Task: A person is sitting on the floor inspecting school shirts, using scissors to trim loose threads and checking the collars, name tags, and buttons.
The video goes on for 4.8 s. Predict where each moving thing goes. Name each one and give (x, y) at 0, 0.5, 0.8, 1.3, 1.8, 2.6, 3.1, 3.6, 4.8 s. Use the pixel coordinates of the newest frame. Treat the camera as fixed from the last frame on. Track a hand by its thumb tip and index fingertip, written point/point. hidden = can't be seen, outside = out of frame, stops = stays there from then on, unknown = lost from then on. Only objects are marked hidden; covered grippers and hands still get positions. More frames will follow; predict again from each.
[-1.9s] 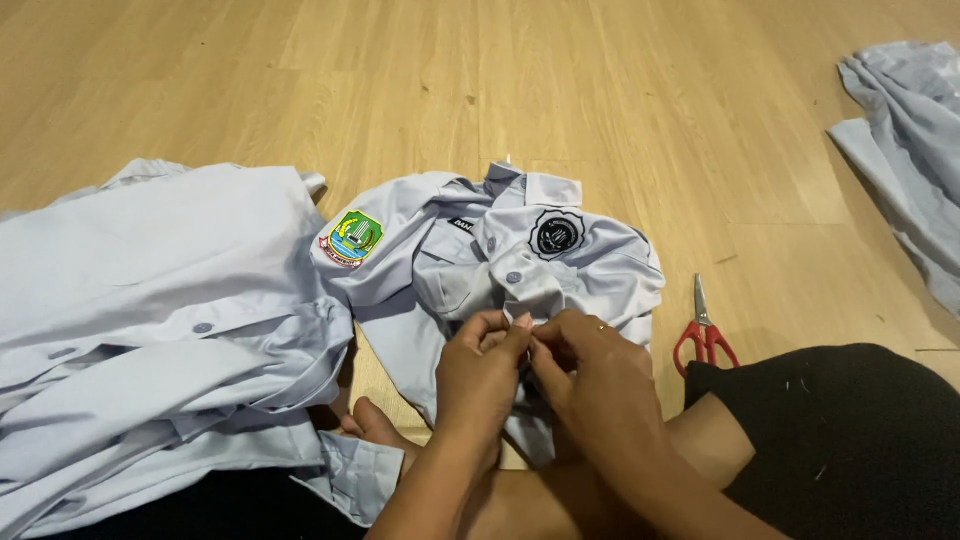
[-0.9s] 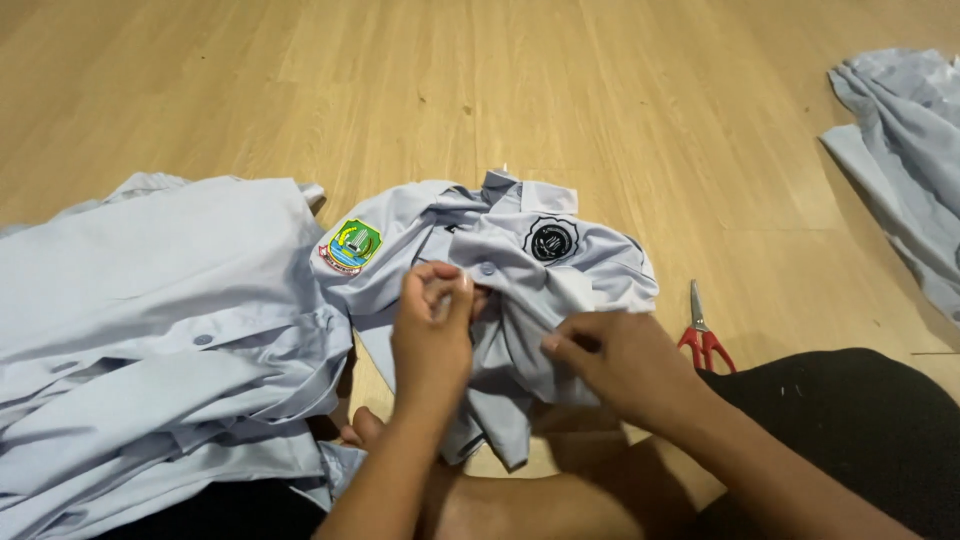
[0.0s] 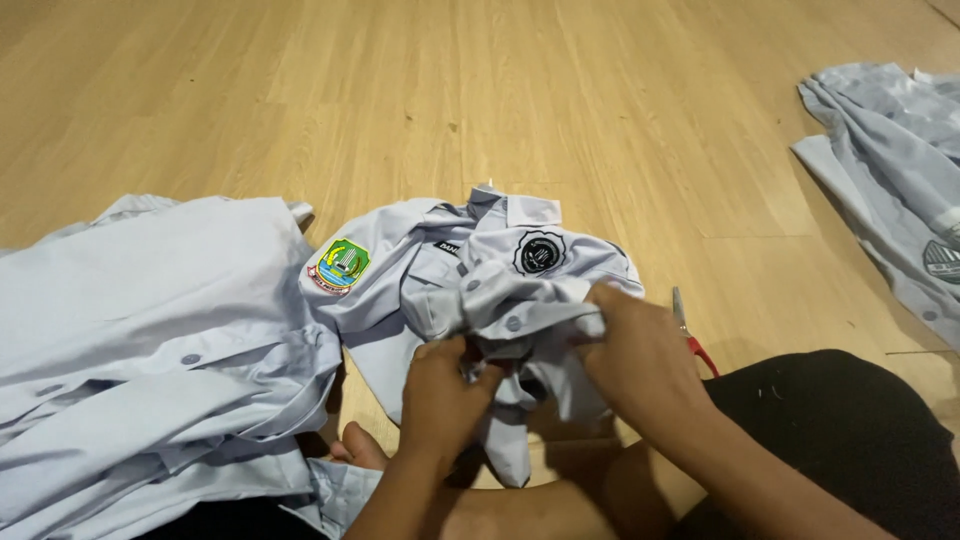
pale blue school shirt with badges and name tag: (487, 307) (481, 310) (480, 313) (479, 317) (480, 316) (480, 318) (480, 318) (476, 318) (485, 330)
left hand: (487, 371)/(471, 366) (424, 354)/(414, 361) (472, 385)/(472, 379) (498, 410)/(483, 429) (511, 403)/(507, 412) (508, 397)/(507, 406) (497, 399)/(510, 401) (493, 382)/(492, 392) (395, 319)/(387, 337)
right hand: (590, 349)/(592, 346) (549, 318)/(581, 355) (494, 397)/(509, 399) (506, 407)/(518, 412) (520, 394)/(549, 418) (521, 390)/(524, 407) (509, 408)/(524, 416) (510, 406)/(516, 408) (591, 305)/(599, 331)

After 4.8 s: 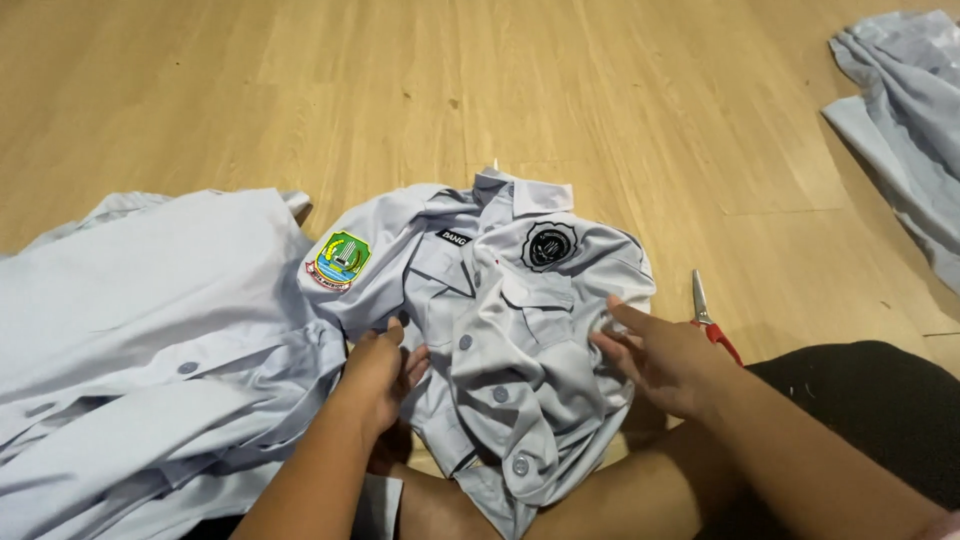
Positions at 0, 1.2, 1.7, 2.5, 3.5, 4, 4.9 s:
pale blue school shirt with badges and name tag: (492, 327) (508, 302) (505, 309) (506, 283) (515, 282) (526, 275) (522, 258)
left hand: (398, 317)/(390, 335) (306, 216)/(325, 212) (346, 226)/(354, 252) (377, 229)/(376, 253) (345, 230)/(344, 244) (363, 240)/(351, 256) (330, 204)/(348, 220)
right hand: (605, 300)/(613, 325) (669, 201)/(635, 215) (669, 234)/(662, 245) (693, 227)/(725, 197) (667, 213)/(679, 225) (682, 250)/(679, 255) (700, 226)/(696, 206)

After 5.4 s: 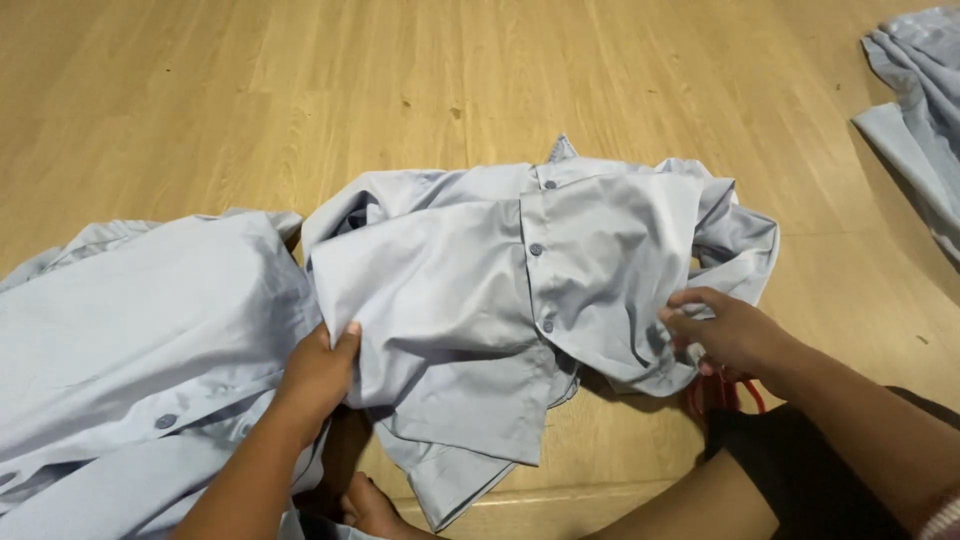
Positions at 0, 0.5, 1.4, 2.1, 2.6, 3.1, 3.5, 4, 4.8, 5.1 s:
pale blue school shirt with badges and name tag: (528, 300) (528, 301) (527, 320) (536, 299) (536, 289) (536, 298) (536, 304) (531, 319) (528, 308) (510, 319)
left hand: (362, 319)/(339, 320) (375, 389)/(369, 360) (429, 364)/(380, 339) (604, 329)/(570, 291) (606, 304)/(592, 301) (631, 362)/(626, 361) (621, 361)/(608, 350) (518, 389)/(536, 378) (619, 364)/(629, 360) (707, 327)/(708, 310)
right hand: (664, 309)/(673, 304) (696, 338)/(672, 333) (709, 334)/(722, 337) (688, 373)/(683, 353) (671, 384)/(665, 367) (645, 359)/(643, 356) (658, 349)/(649, 347) (723, 417)/(736, 380) (716, 343)/(704, 321) (727, 331)/(712, 304)

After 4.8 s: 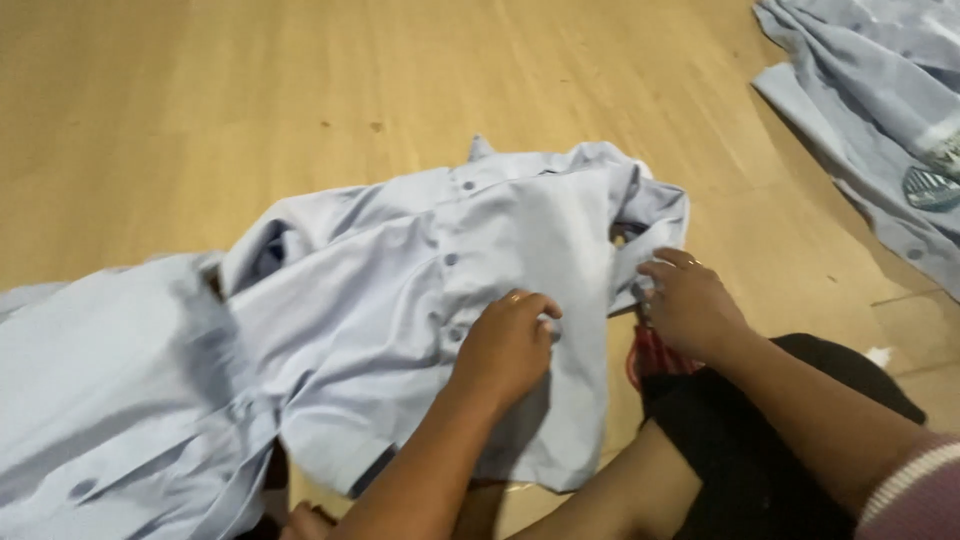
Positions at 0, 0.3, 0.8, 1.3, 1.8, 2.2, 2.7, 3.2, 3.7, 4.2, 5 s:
pale blue school shirt with badges and name tag: (458, 293) (442, 306) (460, 279) (461, 268) (470, 279) (454, 298) (451, 307) (445, 310) (451, 306) (447, 307) (442, 314)
left hand: (540, 328)/(552, 324) (621, 280)/(623, 264) (647, 269)/(633, 275) (597, 223)/(599, 247) (305, 368)/(279, 374) (300, 368)/(316, 398) (321, 363)/(328, 396) (322, 387)/(341, 385) (400, 461)/(374, 453) (339, 410)/(333, 418) (338, 363)/(345, 367)
right hand: (641, 295)/(630, 276) (649, 282)/(635, 260) (657, 240)/(654, 233) (621, 290)/(615, 283) (588, 302)/(617, 297) (602, 277)/(619, 277) (508, 372)/(533, 300) (495, 375)/(469, 352) (523, 365)/(500, 348) (519, 374)/(490, 372) (453, 432)/(435, 414)

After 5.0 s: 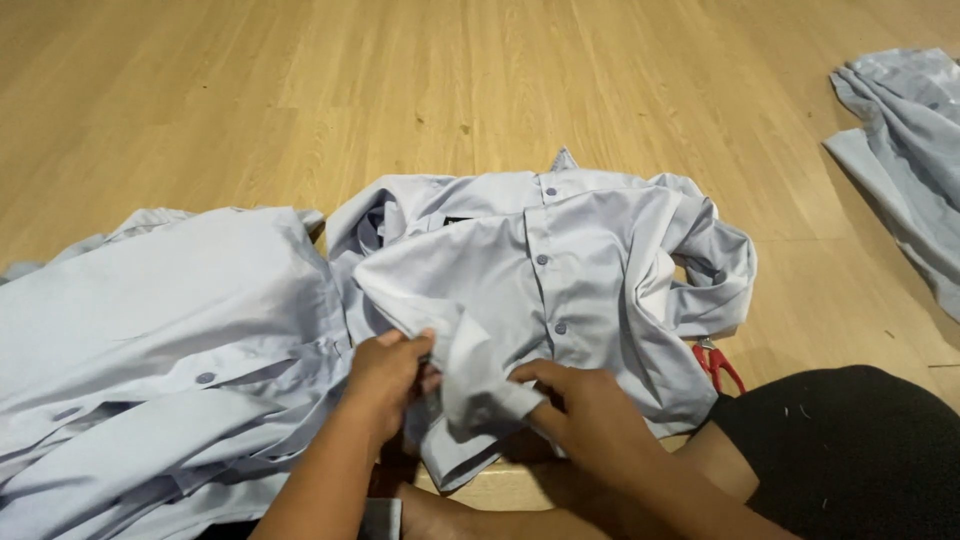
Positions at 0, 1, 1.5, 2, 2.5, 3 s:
left hand: (435, 325)/(437, 333) (505, 350)/(505, 377) (400, 309)/(387, 353) (388, 279)/(385, 287) (395, 330)/(357, 314) (512, 447)/(512, 417)
right hand: (532, 408)/(515, 389) (519, 388)/(523, 385) (660, 318)/(688, 301) (662, 259)/(669, 259) (667, 317)/(718, 266) (558, 411)/(574, 393)

